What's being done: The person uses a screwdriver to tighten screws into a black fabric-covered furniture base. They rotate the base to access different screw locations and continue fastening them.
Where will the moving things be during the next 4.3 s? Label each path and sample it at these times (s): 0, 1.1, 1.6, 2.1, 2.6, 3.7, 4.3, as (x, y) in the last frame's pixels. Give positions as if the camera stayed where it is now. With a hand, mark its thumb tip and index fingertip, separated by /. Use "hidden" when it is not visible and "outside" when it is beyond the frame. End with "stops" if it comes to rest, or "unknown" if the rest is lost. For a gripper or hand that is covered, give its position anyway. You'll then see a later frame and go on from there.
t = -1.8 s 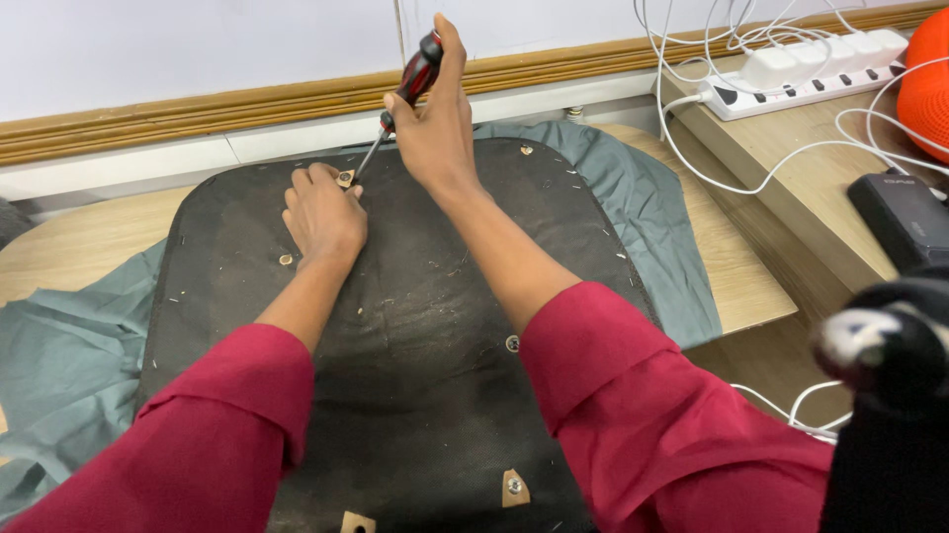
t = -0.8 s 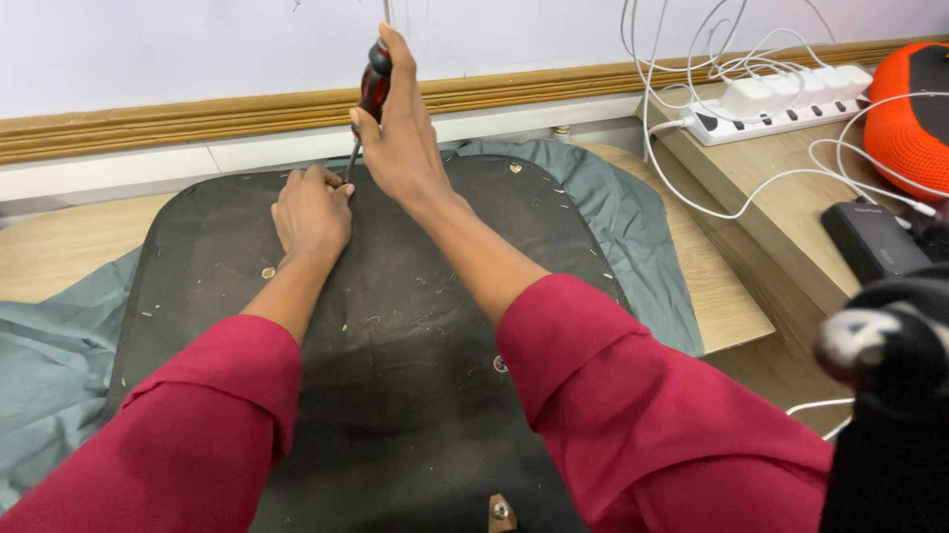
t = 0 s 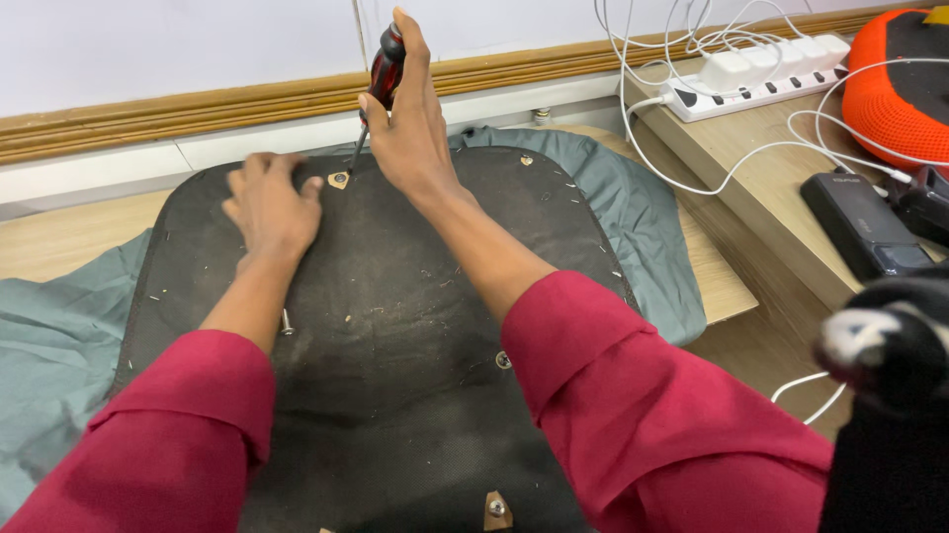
red and black screwdriver: (380, 89) (333, 84) (286, 77) (304, 80) (314, 80) (322, 80) (330, 97)
left hand: (316, 188)/(296, 165) (344, 184)/(334, 186) stops
right hand: (366, 100)/(404, 16) (324, 96)/(331, 3) (289, 95)/outside (301, 103)/(289, 0) (300, 101)/outside (310, 86)/(322, 4) outside/(274, 22)

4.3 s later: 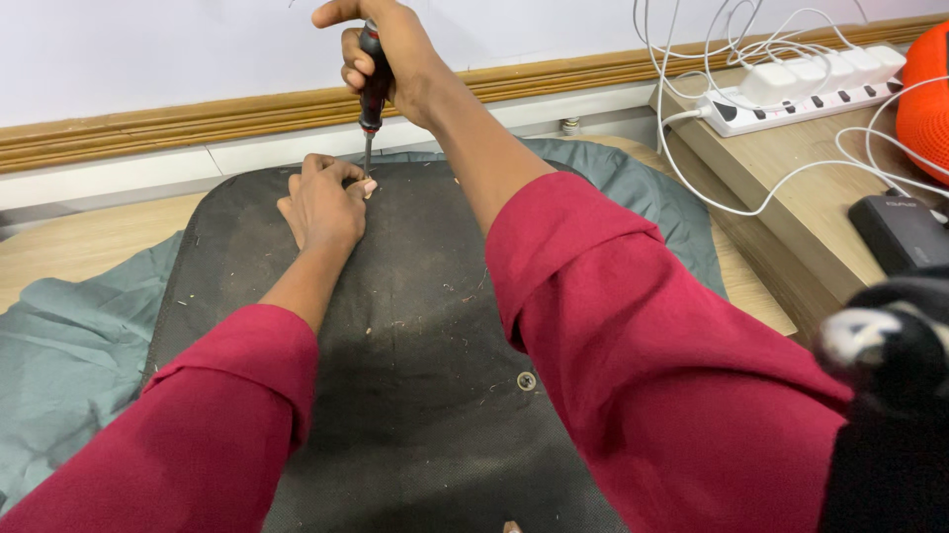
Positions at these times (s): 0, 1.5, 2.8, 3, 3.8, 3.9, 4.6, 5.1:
red and black screwdriver: (372, 101) (371, 125) (369, 97) (367, 97) (348, 101) (343, 112) (341, 72) (363, 96)
left hand: (372, 185)/(365, 184) (382, 181)/(355, 153) (334, 173)/(328, 155) (363, 184)/(362, 172) (373, 181)/(361, 180) (372, 181)/(361, 182) (374, 180)/(365, 176) (367, 114)/(356, 101)
right hand: (354, 2)/(326, 27) outside (358, 77)/(357, 17) (349, 78)/(341, 7) (335, 90)/(302, 19) (332, 100)/(284, 30) (344, 90)/(337, 18) (359, 97)/(355, 15)

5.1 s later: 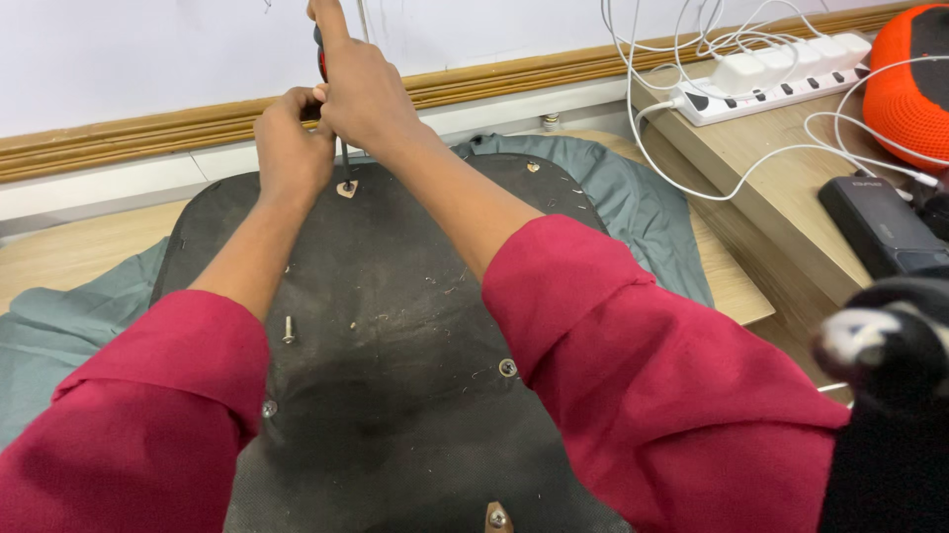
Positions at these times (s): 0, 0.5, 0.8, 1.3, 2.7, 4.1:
red and black screwdriver: (329, 92) (318, 92) (304, 89) (315, 69) (324, 82) (320, 99)
left hand: (334, 110)/(322, 97) (332, 105)/(325, 106) (320, 115)/(321, 113) (332, 172)/(321, 163) (332, 104)/(333, 99) (336, 136)/(339, 134)
right hand: (325, 92)/(314, 7) (293, 13)/(287, 24) (291, 85)/(249, 14) (314, 83)/outside (314, 87)/(294, 5) (315, 107)/(257, 22)

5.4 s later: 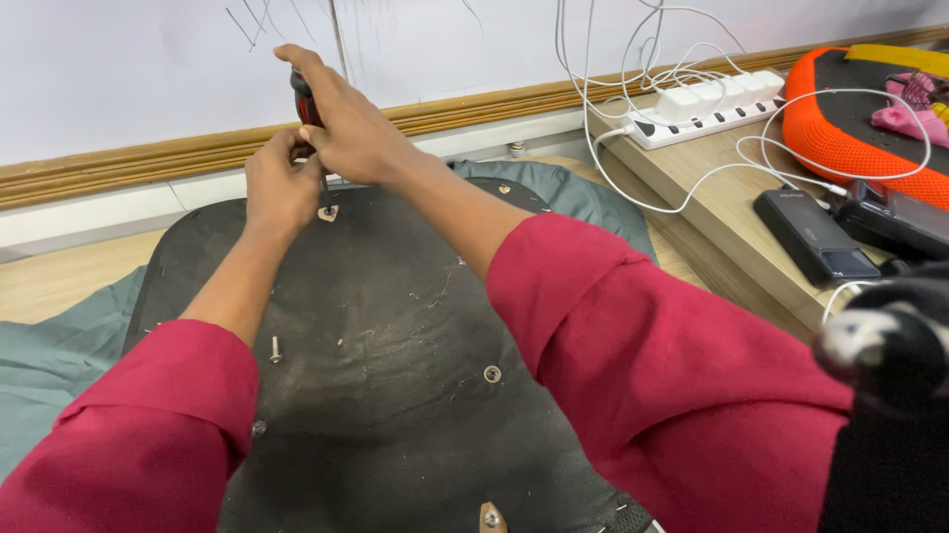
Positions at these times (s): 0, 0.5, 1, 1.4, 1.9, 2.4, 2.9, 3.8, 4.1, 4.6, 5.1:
red and black screwdriver: (310, 118) (308, 122) (374, 150) (443, 190) (418, 244) (459, 251) (459, 251) (428, 231) (446, 219) (490, 214) (517, 206)
black fabric-covered seat base: (378, 382) (378, 382) (378, 382) (378, 382) (378, 382) (389, 360) (402, 371) (397, 384) (401, 391) (389, 386) (400, 379)
silver screw: (328, 212) (326, 205) (351, 212) (372, 218) (399, 225) stops
left hand: (320, 152)/(314, 144) (324, 182)/(290, 156) (324, 208)/(317, 191) (327, 219)/(324, 197) (342, 253)/(330, 227) (214, 264)/(158, 255) (249, 248)/(187, 233) (188, 395)/(136, 380) (160, 419)/(101, 438) (166, 302)/(140, 294) (250, 253)/(203, 280)
right hand: (305, 130)/(279, 44) (291, 118)/(269, 52) (362, 128)/(415, 96) (457, 177)/(496, 176) (423, 252)/(435, 228) (509, 210)/(539, 191) (557, 224)/(598, 222) (441, 217)/(451, 210) (449, 206)/(480, 190) (492, 201)/(508, 199) (512, 205)/(523, 203)

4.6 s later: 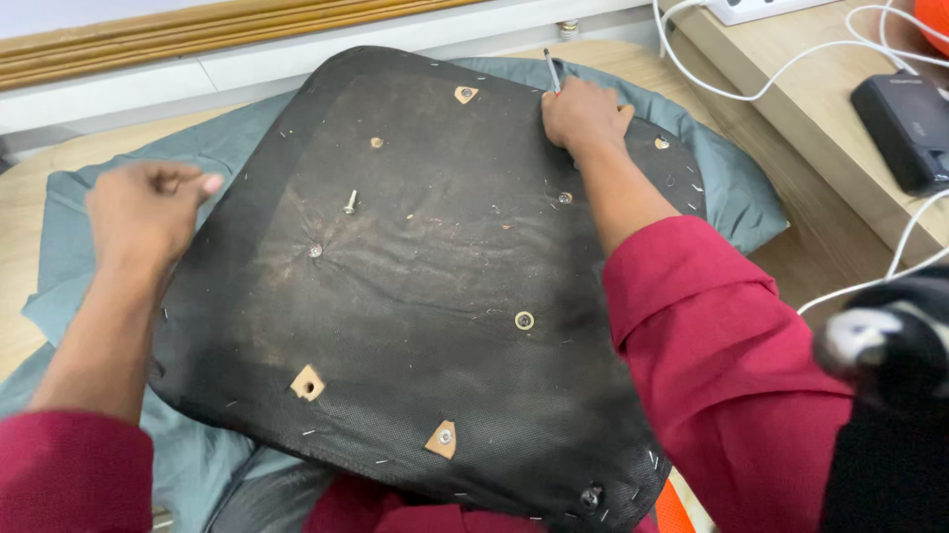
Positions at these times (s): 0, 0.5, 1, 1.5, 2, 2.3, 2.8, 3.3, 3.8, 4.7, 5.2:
red and black screwdriver: (556, 83) (581, 78) (588, 93) (509, 62) (474, 69) (480, 75) (515, 54) (510, 72) (437, 84) (373, 185) (373, 185)
black fabric-covered seat base: (433, 284) (444, 277) (426, 277) (417, 270) (415, 257) (399, 259) (374, 234) (368, 255) (367, 242) stops
long silver screw: (351, 201) (351, 201) (351, 201) (351, 201) (351, 201) (346, 157) (336, 74) (333, 81) (369, 51) (453, 27) (384, 60)
left hand: (219, 183)/(194, 175) (296, 143)/(253, 172) (292, 119)/(238, 157) (289, 82)/(261, 102) (349, 141)/(327, 127) (351, 150)/(342, 142) (328, 104)/(323, 103) (332, 117)/(325, 117) (358, 81)/(348, 84) (422, 120)/(405, 92) (359, 120)/(360, 114)
right hand: (549, 95)/(567, 94) (571, 100)/(584, 99) (567, 114)/(589, 119) (500, 86)/(517, 78) (460, 84)/(505, 61) (462, 84)/(510, 79) (500, 73)/(536, 74) (492, 90)/(524, 87) (420, 107)/(442, 77) (445, 72)/(444, 47) (387, 102)/(393, 95)

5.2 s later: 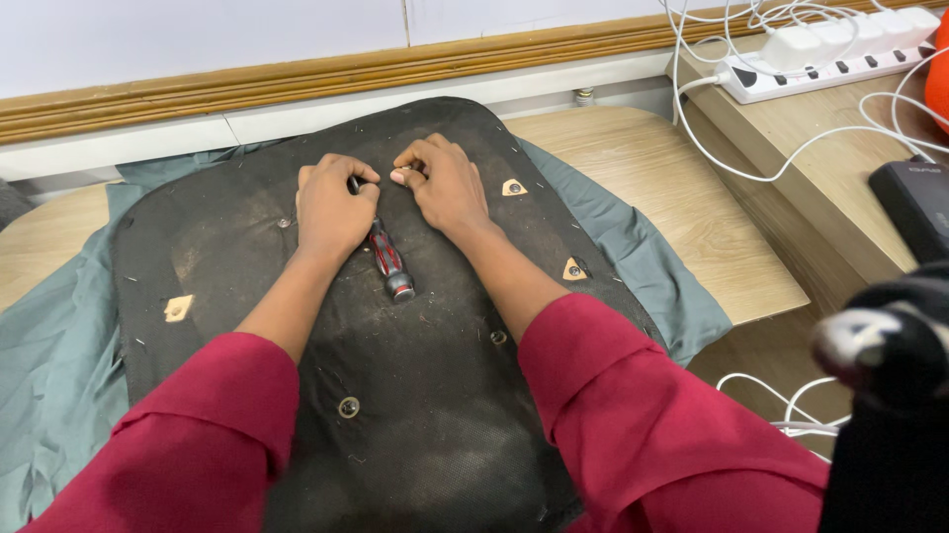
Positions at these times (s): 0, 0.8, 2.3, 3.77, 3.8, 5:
red and black screwdriver: (381, 249) (381, 249) (406, 179) (411, 89) (412, 89) (372, 73)
left hand: (369, 189)/(371, 183) (365, 188)/(368, 187) (354, 176)/(358, 176) (396, 182)/(394, 175) stops
right hand: (397, 175)/(404, 168) (402, 181)/(399, 162) (418, 180)/(449, 138) (395, 66)/(414, 4) (395, 66)/(414, 3) (364, 93)/outside

